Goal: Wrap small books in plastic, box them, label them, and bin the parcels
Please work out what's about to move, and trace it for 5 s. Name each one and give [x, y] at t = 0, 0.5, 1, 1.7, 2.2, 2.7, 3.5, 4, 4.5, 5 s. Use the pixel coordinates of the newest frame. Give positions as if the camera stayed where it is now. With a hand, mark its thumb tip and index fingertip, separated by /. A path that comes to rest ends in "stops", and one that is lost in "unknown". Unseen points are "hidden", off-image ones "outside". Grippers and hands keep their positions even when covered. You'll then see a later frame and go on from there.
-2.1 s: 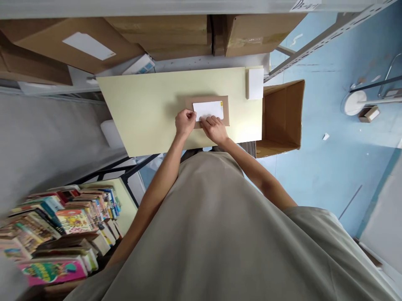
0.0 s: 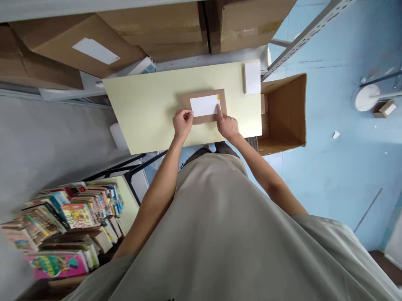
small cardboard parcel with white label: [205, 106] [206, 107] [215, 120] [249, 132] [295, 122] [273, 123] [268, 127] [263, 106] [268, 105] [268, 105]
left hand: [191, 114]/[194, 114] [187, 120]/[191, 118] [192, 119]/[193, 120] [234, 123]/[228, 124] [293, 108]/[292, 109] [272, 115]/[275, 116] [261, 115]/[263, 114] [254, 120]/[254, 118] [273, 124]/[273, 126] [268, 122]/[266, 125]
right hand: [219, 120]/[220, 101] [232, 121]/[236, 109] [234, 127]/[238, 117] [268, 138]/[263, 133] [296, 137]/[292, 138] [272, 130]/[269, 135] [260, 132]/[270, 137] [258, 112]/[264, 116] [273, 120]/[268, 124] [277, 125]/[271, 126]

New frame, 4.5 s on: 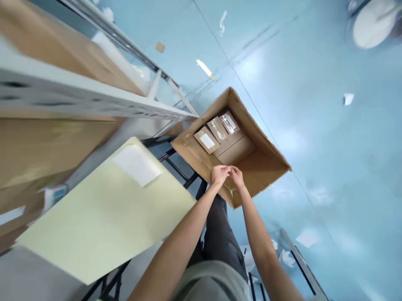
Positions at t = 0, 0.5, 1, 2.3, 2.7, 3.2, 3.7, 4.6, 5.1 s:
left hand: [231, 170]/[231, 172] [142, 299]/[149, 292] outside outside outside outside outside outside outside
right hand: [228, 164]/[229, 167] [170, 279]/[185, 243] outside outside outside outside outside outside outside

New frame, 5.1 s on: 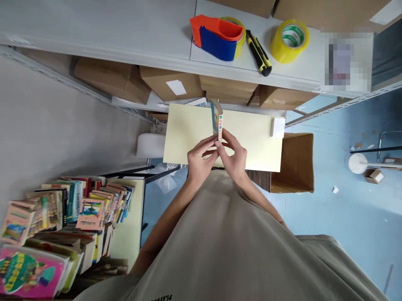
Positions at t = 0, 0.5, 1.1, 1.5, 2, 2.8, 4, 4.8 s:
small yellow cartoon book with blue back: [217, 120] [216, 135] [220, 139] [220, 140] [220, 140] [220, 137] [223, 132] [226, 135]
left hand: [223, 147]/[220, 138] [206, 146]/[208, 144] [222, 155]/[222, 150] [209, 151]/[210, 148] [206, 150]/[207, 149] [205, 147]/[205, 145] [209, 142]/[209, 142] [211, 146]/[211, 141]
right hand: [217, 141]/[219, 128] [232, 138]/[224, 136] [223, 146]/[219, 140] [229, 145]/[222, 139] [228, 144]/[221, 138] [228, 141]/[222, 134] [231, 136]/[225, 132] [233, 139]/[227, 136]

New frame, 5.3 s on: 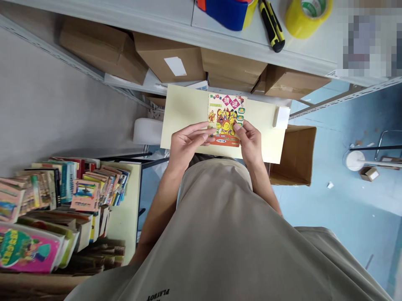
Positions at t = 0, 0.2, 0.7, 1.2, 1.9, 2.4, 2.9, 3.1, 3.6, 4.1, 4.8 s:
small yellow cartoon book with blue back: [226, 120] [225, 121] [225, 121] [215, 118] [214, 121] [219, 113] [220, 118] [215, 115] [226, 116] [232, 120] [216, 131]
left hand: [211, 132]/[209, 124] [209, 133]/[209, 123] [201, 129]/[201, 117] [214, 133]/[214, 129] [198, 127]/[205, 127] [223, 137]/[222, 129] [208, 126]/[210, 125] [213, 124]/[213, 124] [212, 118]/[210, 114] [233, 139]/[232, 136] [207, 132]/[198, 131]
right hand: [235, 123]/[228, 120] [234, 124]/[227, 120] [234, 125]/[226, 121] [216, 131]/[218, 119] [225, 122]/[219, 119] [221, 121]/[218, 119] [233, 117]/[225, 112] [226, 118]/[226, 106] [235, 117]/[227, 116] [230, 114]/[219, 110] [223, 130]/[225, 131]

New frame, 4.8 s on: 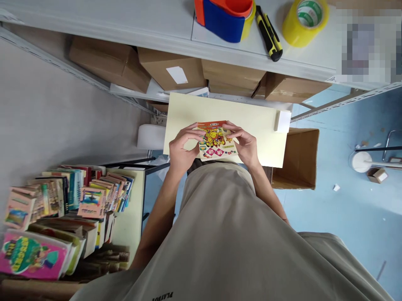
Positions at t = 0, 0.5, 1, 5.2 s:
small yellow cartoon book with blue back: [217, 140] [215, 136] [209, 139] hidden
left hand: [208, 141]/[199, 140] [201, 140]/[199, 135] [204, 139]/[201, 138] [152, 135]/[166, 135]
right hand: [224, 139]/[226, 139] [227, 136]/[223, 133] [214, 144]/[221, 130] [135, 32]/[148, 46]

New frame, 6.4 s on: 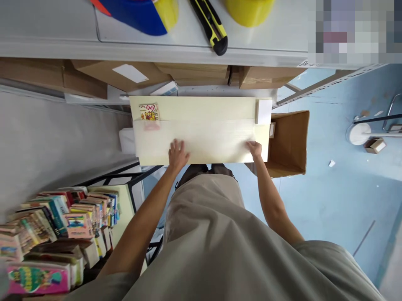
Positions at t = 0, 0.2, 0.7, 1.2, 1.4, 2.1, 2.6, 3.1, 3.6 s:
small yellow cartoon book with blue back: [150, 116] [150, 116] [148, 117] [156, 109] [184, 102] [233, 137] [233, 136] [226, 138] [225, 139]
translucent plastic wrap sheet: [201, 140] [199, 142] [194, 143] [194, 140] [194, 140] [199, 142] [195, 140] [187, 142] [182, 142]
left hand: [189, 153]/[183, 141] [181, 156]/[176, 143] [156, 127]/[150, 123] [153, 107]/[153, 105] [182, 108]/[177, 108] [230, 135]/[225, 135] [228, 136]/[226, 135] [222, 136]/[221, 137] [221, 138]/[219, 139]
right hand: [246, 141]/[247, 144] [248, 142]/[249, 142] [218, 150]/[219, 145] [216, 152]/[218, 145] [220, 148]/[221, 143] [250, 142]/[251, 141] [248, 140]/[249, 139] [227, 145]/[224, 141] [229, 143]/[229, 141]

